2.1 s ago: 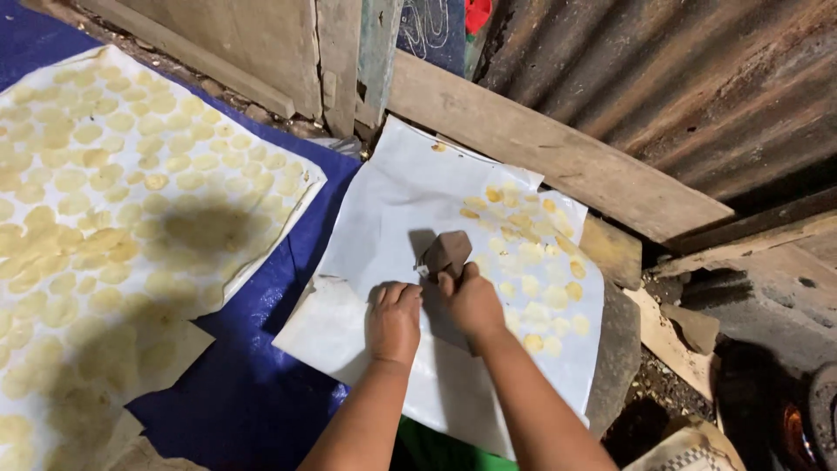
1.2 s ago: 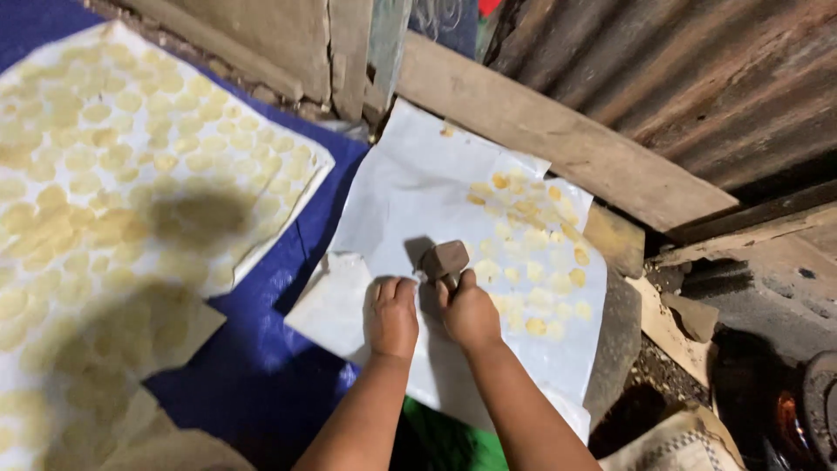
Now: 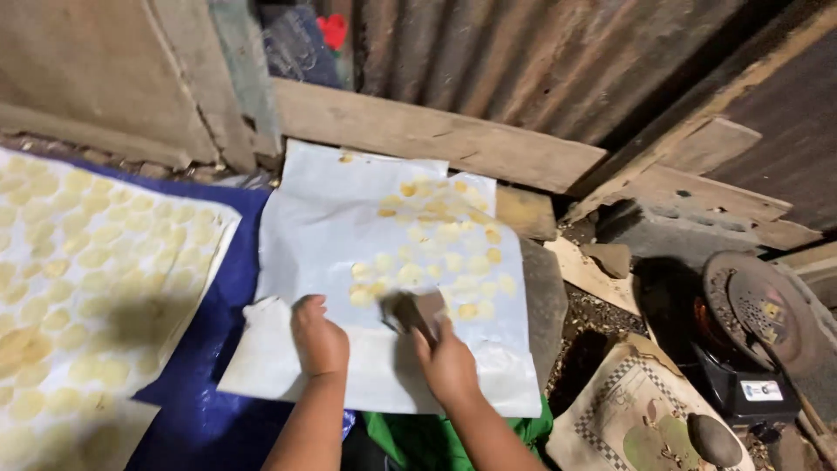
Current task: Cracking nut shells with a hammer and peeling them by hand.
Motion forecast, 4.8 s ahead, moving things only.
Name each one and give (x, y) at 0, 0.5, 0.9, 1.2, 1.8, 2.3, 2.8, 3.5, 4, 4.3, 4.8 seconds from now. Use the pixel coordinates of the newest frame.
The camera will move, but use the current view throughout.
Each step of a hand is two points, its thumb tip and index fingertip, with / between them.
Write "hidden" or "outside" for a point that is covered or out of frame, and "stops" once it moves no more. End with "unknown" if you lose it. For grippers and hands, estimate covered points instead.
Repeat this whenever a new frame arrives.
hammer with brown handle: (426, 322) (528, 289) (525, 289) (537, 299) stops
glossy white plastic sheet: (386, 294) (377, 280) (378, 271) (371, 273) (367, 289) (416, 235) stops
perforated metal ladle: (758, 321) (758, 321) (758, 321) (758, 321) (758, 321) (756, 311) (777, 318) (794, 319) (783, 289) (760, 320) (773, 288)
left hand: (323, 318)/(323, 299) (439, 269)/(418, 234) (456, 276)/(443, 242) (474, 359)/(456, 352) (446, 449)/(440, 430) outside/(571, 466) (635, 460)/(660, 453) (632, 461)/(655, 450) (638, 469)/(662, 450) outside/(657, 451) outside/(665, 451)
right hand: (417, 335)/(438, 319) (517, 300)/(535, 305) (520, 294)/(542, 291) (640, 345)/(647, 344) (661, 427)/(673, 413) outside (831, 409)/(836, 390) outside outside (819, 402)/(813, 392) outside

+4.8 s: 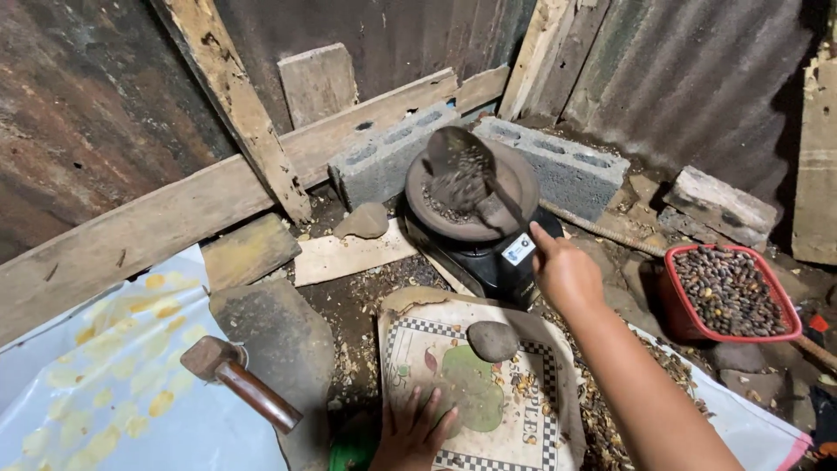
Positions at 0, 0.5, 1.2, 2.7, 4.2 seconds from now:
perforated metal ladle: (463, 166) (493, 167) (488, 157) (489, 170) (478, 183)
left hand: (454, 453)/(451, 406) (452, 452)/(451, 407) (458, 470)/(451, 409) (459, 470)/(449, 406) outside/(451, 408)
right hand: (537, 256)/(531, 226) (545, 239)/(536, 218) (548, 237)/(539, 210) (544, 259)/(537, 225) (537, 258)/(528, 254)

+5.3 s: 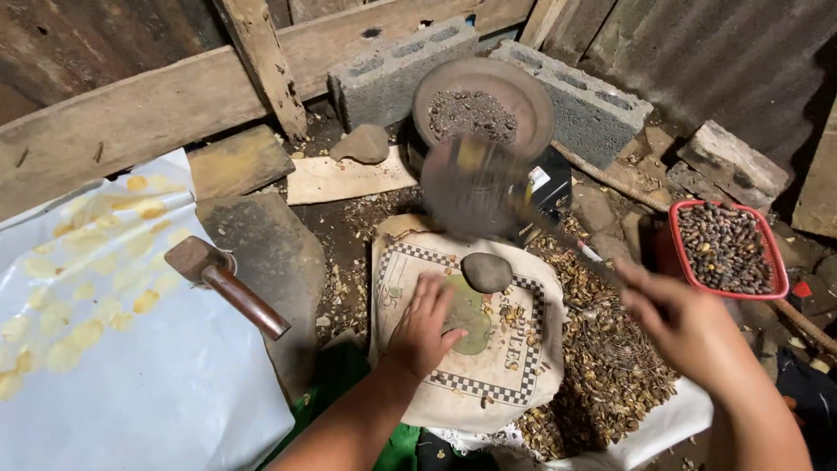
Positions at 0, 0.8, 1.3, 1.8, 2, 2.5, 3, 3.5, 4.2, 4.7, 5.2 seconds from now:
perforated metal ladle: (477, 190) (483, 113) stops
smooth round grey stone: (487, 272) (490, 276) (453, 324) (473, 313) (445, 305) (453, 296) (436, 304) (439, 295) (432, 286) (482, 294) (490, 283)
handful of pale nut kernels: hidden hidden hidden (447, 325) hidden hidden hidden hidden hidden (446, 332) (421, 298)
left hand: (460, 334)/(443, 287) (441, 322)/(443, 305) (434, 328)/(435, 305) (446, 314)/(441, 301) (429, 324)/(426, 299) (422, 318)/(425, 303) (423, 319)/(416, 297) (421, 306)/(415, 294) (424, 324)/(401, 284) (427, 333)/(402, 292) (420, 297)/(429, 293)
right hand: (615, 303)/(616, 267) (494, 288)/(493, 259) (449, 333)/(448, 300) (468, 319)/(471, 293) (446, 322)/(443, 292) (447, 303)/(447, 278) (435, 315)/(431, 285) (433, 312)/(432, 284) (422, 296)/(422, 274) (475, 317)/(466, 293) (467, 339)/(467, 339)

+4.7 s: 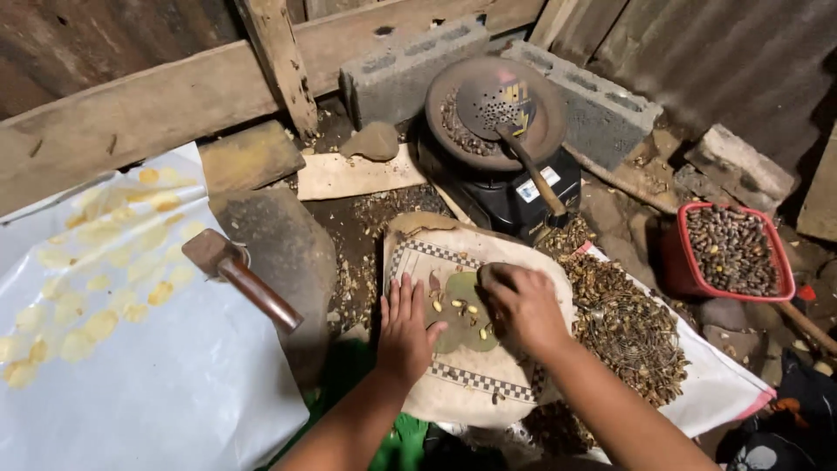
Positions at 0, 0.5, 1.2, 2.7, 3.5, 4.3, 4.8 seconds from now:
hammer with brown handle: (239, 275) (239, 275) (239, 275) (131, 197) (178, 235) (170, 279) (133, 250)
handful of pale nut kernels: (463, 315) (438, 282) (430, 314) hidden hidden hidden hidden
left hand: (443, 317)/(419, 275) (436, 281)/(444, 277) (430, 294)/(436, 305) (183, 256)/(180, 253) (167, 303)/(152, 294) (135, 314)/(124, 299) (131, 316)/(124, 308)
right hand: (491, 301)/(484, 277) (482, 323)/(482, 323) (463, 295)/(460, 278) (159, 220)/(197, 204) (195, 250)/(219, 217) (195, 291)/(228, 266) (165, 259)/(199, 242)

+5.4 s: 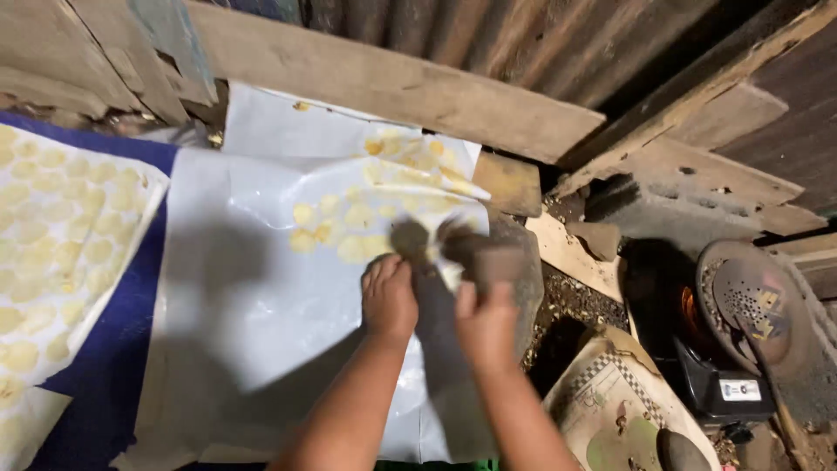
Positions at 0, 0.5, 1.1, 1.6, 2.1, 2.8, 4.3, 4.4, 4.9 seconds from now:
hammer with brown handle: (487, 272) (447, 278) (450, 262) (481, 257) (439, 262) (416, 247) (451, 315) stops
perforated metal ladle: (751, 305) (751, 305) (751, 305) (751, 305) (751, 305) (751, 305) (751, 305) (751, 305) (770, 299)
left hand: (404, 279)/(406, 270) (397, 313)/(404, 297) (387, 288)/(387, 283) (392, 274)/(391, 252) (354, 279)/(355, 254) (357, 281)/(358, 258) (379, 233)/(354, 197) (377, 225)/(347, 190) (626, 455)/(663, 426)
right hand: (458, 271)/(483, 252) (440, 289)/(464, 289) (436, 273)/(460, 274) (450, 271)/(467, 261) (419, 277)/(447, 275) (403, 256)/(426, 260) (579, 379)/(579, 359) (714, 389)/(700, 379) (780, 389)/(765, 385)

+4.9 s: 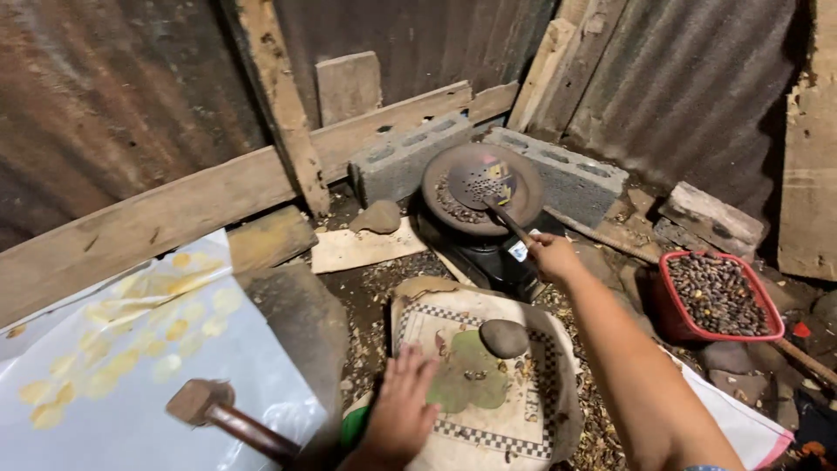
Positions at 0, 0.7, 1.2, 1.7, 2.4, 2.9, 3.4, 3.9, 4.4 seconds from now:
perforated metal ladle: (483, 183) (495, 193) (512, 171) (489, 164) (489, 160) (508, 166) (510, 176) (498, 178) (509, 182)
left hand: (424, 395)/(426, 352) (478, 391)/(466, 344) (474, 382)/(461, 342) (475, 384)/(463, 342) (476, 383)/(463, 343) (477, 385)/(464, 341) (476, 383)/(464, 342) (474, 385)/(462, 345) (476, 385)/(470, 349)
right hand: (526, 239)/(523, 242) (541, 238)/(540, 237) (567, 228)/(566, 217) (549, 235)/(552, 222) (550, 241)/(553, 228) (570, 239)/(565, 231) (563, 249)/(561, 239) (542, 234)/(547, 228) (561, 243)/(563, 240)

